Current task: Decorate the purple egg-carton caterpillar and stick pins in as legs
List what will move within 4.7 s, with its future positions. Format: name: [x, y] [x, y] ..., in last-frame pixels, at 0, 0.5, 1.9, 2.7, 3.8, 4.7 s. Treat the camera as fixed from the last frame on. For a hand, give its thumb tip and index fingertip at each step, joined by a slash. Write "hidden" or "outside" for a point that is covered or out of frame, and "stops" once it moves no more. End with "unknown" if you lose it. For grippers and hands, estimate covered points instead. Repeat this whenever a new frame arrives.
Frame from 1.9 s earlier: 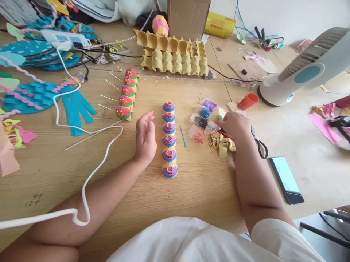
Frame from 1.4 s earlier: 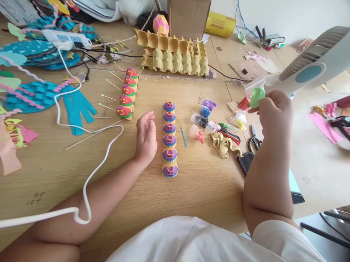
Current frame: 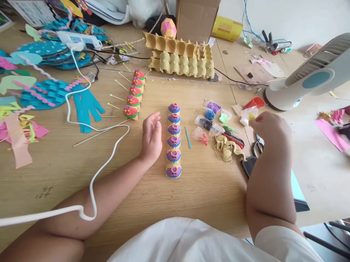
small bag of yellow clay: [249, 115] [187, 124] [182, 134] [186, 129] [184, 137] [181, 131]
left hand: [158, 122]/[159, 114] [170, 128]/[171, 124] [165, 130]/[172, 129] [179, 139]/[178, 133] [179, 144]/[175, 147] [178, 142]/[180, 143]
right hand: [251, 124]/[257, 123] [186, 130]/[191, 121] [188, 137]/[184, 139] [178, 141]/[183, 139] [183, 144]/[184, 149] [182, 141]/[187, 147]

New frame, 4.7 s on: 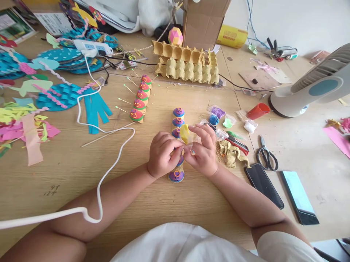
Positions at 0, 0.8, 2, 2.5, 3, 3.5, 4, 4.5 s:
left hand: [182, 146]/[184, 148] [181, 146]/[184, 147] [180, 142]/[181, 137] [174, 136]/[182, 135] [183, 140]/[184, 138] [182, 142]/[183, 140] [180, 138]/[181, 140] [180, 139]/[183, 138]
right hand: [186, 146]/[190, 152] [185, 147]/[187, 156] [192, 132]/[194, 134] [192, 131]/[195, 135] [193, 130]/[195, 136] [187, 138]/[192, 141] [188, 138]/[188, 135] [188, 139]/[192, 136]

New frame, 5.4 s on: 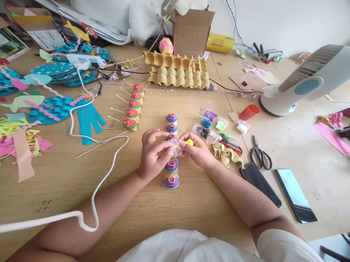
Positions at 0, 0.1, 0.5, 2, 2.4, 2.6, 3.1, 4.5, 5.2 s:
small bag of yellow clay: [180, 145] [180, 145] [185, 137] [191, 151] stops
red plastic cup: [249, 112] [249, 112] [249, 112] hidden [245, 110] [244, 110] [237, 110] stops
bunch of toothpicks: hidden hidden hidden hidden hidden hidden hidden [224, 125] [194, 170]
left hand: [171, 146]/[173, 147] [170, 146]/[173, 147] [165, 139]/[168, 136] [166, 138]/[166, 138] stops
right hand: [179, 144]/[180, 142] [178, 144]/[180, 142] [183, 137]/[186, 133] unknown

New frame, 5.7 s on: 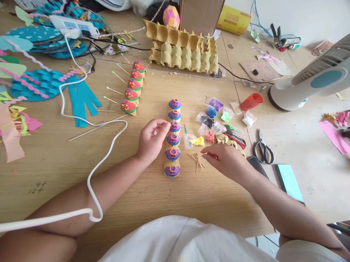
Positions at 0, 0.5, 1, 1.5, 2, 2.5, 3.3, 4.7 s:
single toothpick: hidden hidden [207, 152] [197, 117] [181, 132] [181, 137] [182, 137] [179, 135]
small piece of yellow clay: hidden hidden hidden hidden [167, 122] [174, 128] hidden [174, 127]
left hand: [169, 124]/[168, 125] [169, 123]/[169, 125] [169, 124]/[169, 125] [166, 121]/[171, 124] [164, 121]/[173, 128] [171, 128]/[174, 129] [180, 139]/[183, 136] [171, 129]/[174, 129]
right hand: [205, 154]/[203, 158] [201, 158]/[198, 159] [207, 155]/[205, 159] [194, 123]/[195, 135] [185, 137]/[190, 148] [188, 135]/[184, 121] [185, 134]/[184, 138] [184, 138]/[182, 142]

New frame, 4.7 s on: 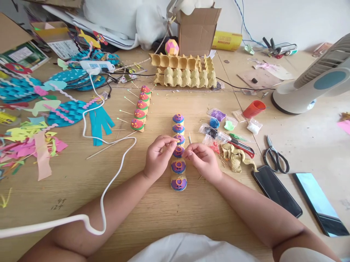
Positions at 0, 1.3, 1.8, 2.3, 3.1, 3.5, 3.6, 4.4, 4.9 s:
right hand: [187, 151]/[186, 154] [183, 156]/[183, 159] [189, 155]/[190, 164] [187, 158]/[189, 166] [186, 158]/[190, 167] [189, 157]/[190, 166] [192, 152]/[192, 163] [198, 140]/[198, 148] [187, 149]/[193, 150]

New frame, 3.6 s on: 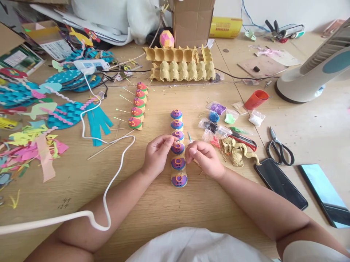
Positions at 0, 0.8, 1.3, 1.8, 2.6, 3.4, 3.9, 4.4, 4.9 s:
single toothpick: [182, 144] [183, 144] [182, 144] [182, 144] [181, 143] [181, 143] [180, 144] [182, 143] [170, 133]
small piece of yellow clay: hidden [176, 141] [176, 141] [176, 140] [175, 141] [176, 140] [176, 141] [178, 140] [160, 130]
left hand: [172, 136]/[176, 140] [174, 139]/[175, 142] [174, 139]/[175, 142] [170, 137]/[174, 139] [165, 136]/[174, 138] [172, 137]/[174, 140] [173, 137]/[175, 140] [176, 140]/[178, 138] [168, 132]/[167, 134]
right hand: [190, 148]/[191, 159] [196, 135]/[197, 144] [185, 145]/[191, 145] [186, 143]/[194, 144] [185, 143]/[193, 145] [186, 141]/[194, 144] [185, 142]/[193, 145] [187, 141]/[194, 144] [190, 136]/[196, 139]

